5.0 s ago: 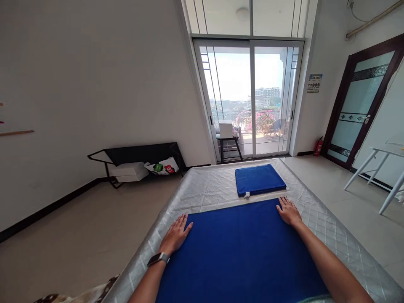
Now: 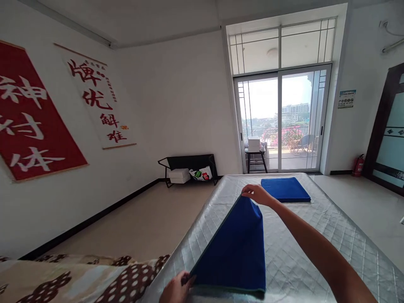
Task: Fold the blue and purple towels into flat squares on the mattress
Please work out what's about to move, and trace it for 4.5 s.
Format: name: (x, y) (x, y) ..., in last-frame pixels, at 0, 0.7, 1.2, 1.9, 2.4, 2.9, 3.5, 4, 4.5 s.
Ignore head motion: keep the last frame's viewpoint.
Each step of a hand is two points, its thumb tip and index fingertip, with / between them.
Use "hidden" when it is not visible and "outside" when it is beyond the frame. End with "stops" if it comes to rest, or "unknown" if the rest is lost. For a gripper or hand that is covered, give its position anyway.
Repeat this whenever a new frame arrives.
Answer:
blue towel with green trim: (237, 251) (248, 217) (255, 222) (283, 262) (259, 249) (260, 247) (260, 247) (260, 247) (258, 238)
left hand: (195, 274)/(193, 281) (184, 207)/(179, 204) (200, 211)/(195, 210) (254, 281)/(245, 289) unknown
right hand: (242, 193)/(241, 194) (289, 174)/(288, 173) (312, 184)/(310, 182) (273, 193)/(272, 193) (242, 207)/(240, 206) (267, 215)/(267, 209) (273, 214)/(276, 207) (278, 209)/(278, 207) (280, 205)/(278, 204)

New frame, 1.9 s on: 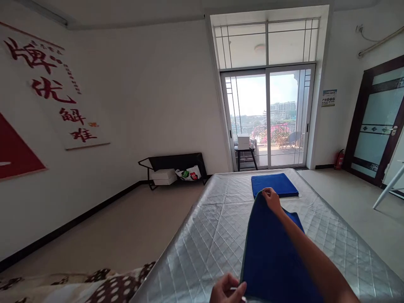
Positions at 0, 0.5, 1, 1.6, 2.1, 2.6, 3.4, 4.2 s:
blue towel with green trim: (273, 257) (250, 246) (251, 243) (251, 243) (251, 243) (249, 234) (249, 240) (249, 240)
right hand: (263, 190)/(261, 190) (232, 205)/(230, 205) (258, 211)/(257, 206) (263, 210)/(266, 203) (268, 205)/(268, 202) (269, 200)/(268, 200) (259, 210)/(262, 203) (261, 210)/(263, 202)

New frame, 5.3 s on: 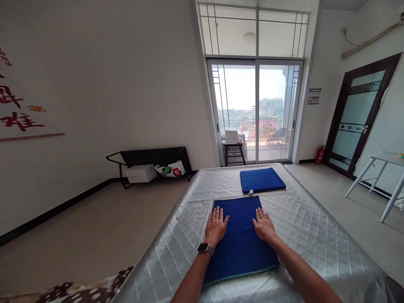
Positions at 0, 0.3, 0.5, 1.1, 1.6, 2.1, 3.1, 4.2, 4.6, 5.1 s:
left hand: (228, 216)/(222, 209) (260, 226)/(255, 217) (243, 233)/(239, 222) (224, 242)/(217, 230) (263, 236)/(259, 224) (258, 280)/(258, 260) (219, 286)/(224, 268) (211, 266)/(204, 249) (207, 276)/(204, 261) (244, 221)/(238, 213)
right hand: (253, 217)/(256, 208) (254, 220)/(255, 208) (254, 216)/(255, 207) (255, 230)/(257, 218) (257, 235)/(256, 220) (258, 246)/(258, 231) (269, 266)/(265, 269) (253, 250)/(257, 233) (251, 222)/(256, 212) (252, 224)/(256, 213)

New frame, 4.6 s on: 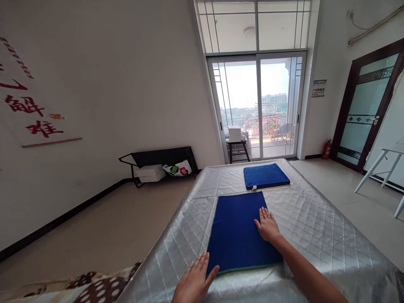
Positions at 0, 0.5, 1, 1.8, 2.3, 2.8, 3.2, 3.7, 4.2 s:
left hand: (212, 269)/(210, 255) (247, 216)/(242, 208) (228, 219)/(221, 210) (227, 218)/(222, 211) (246, 201)/(244, 195) (226, 203)/(220, 198) (226, 202)/(220, 198) (225, 203)/(221, 198) (226, 202)/(224, 199)
right hand: (255, 218)/(259, 208) (256, 219)/(260, 208) (253, 210)/(257, 202) (253, 199)/(257, 192) (253, 199)/(257, 192) (253, 199)/(257, 192) (253, 199)/(258, 192) (253, 199)/(255, 192) (256, 198)/(257, 192)

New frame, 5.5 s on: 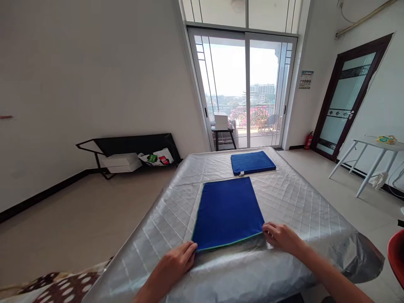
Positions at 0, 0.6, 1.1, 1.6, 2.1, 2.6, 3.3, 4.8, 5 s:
blue towel with green trim: (228, 211) (206, 223) (203, 236) (226, 214) (228, 204) (228, 210) stops
left hand: (191, 253)/(198, 249) (145, 216)/(147, 207) (171, 183)/(172, 182) (202, 186)/(204, 188) (210, 181)/(210, 178) (237, 187)/(235, 182) (227, 188)/(226, 183) (242, 207)/(240, 198) (219, 211)/(213, 202)
right hand: (265, 232)/(260, 234) (279, 194)/(275, 190) (260, 173)/(258, 172) (249, 179)/(248, 180) (247, 177)/(246, 174) (241, 183)/(243, 177) (240, 182)/(243, 176) (244, 201)/(247, 192) (244, 201)/(247, 192)

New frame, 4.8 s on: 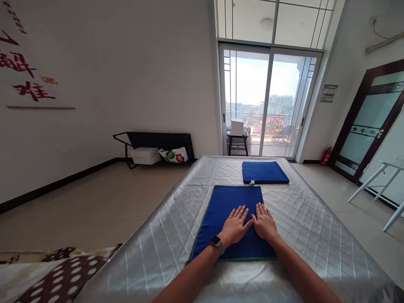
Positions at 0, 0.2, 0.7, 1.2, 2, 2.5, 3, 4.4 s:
blue towel with green trim: (235, 221) (235, 221) (235, 221) (235, 221) (235, 221) (233, 225) (233, 226) (275, 205)
left hand: (250, 220)/(248, 209) (225, 220)/(220, 209) (211, 224)/(207, 212) (263, 235)/(262, 220) (235, 248)/(235, 242) (277, 260)/(279, 253) unknown
right hand: (252, 214)/(256, 203) (252, 214)/(256, 203) (251, 227)/(256, 213) (263, 223)/(261, 212) (258, 223)/(256, 217) (261, 187)/(261, 190) (259, 185)/(260, 187) (323, 171)/(320, 170)

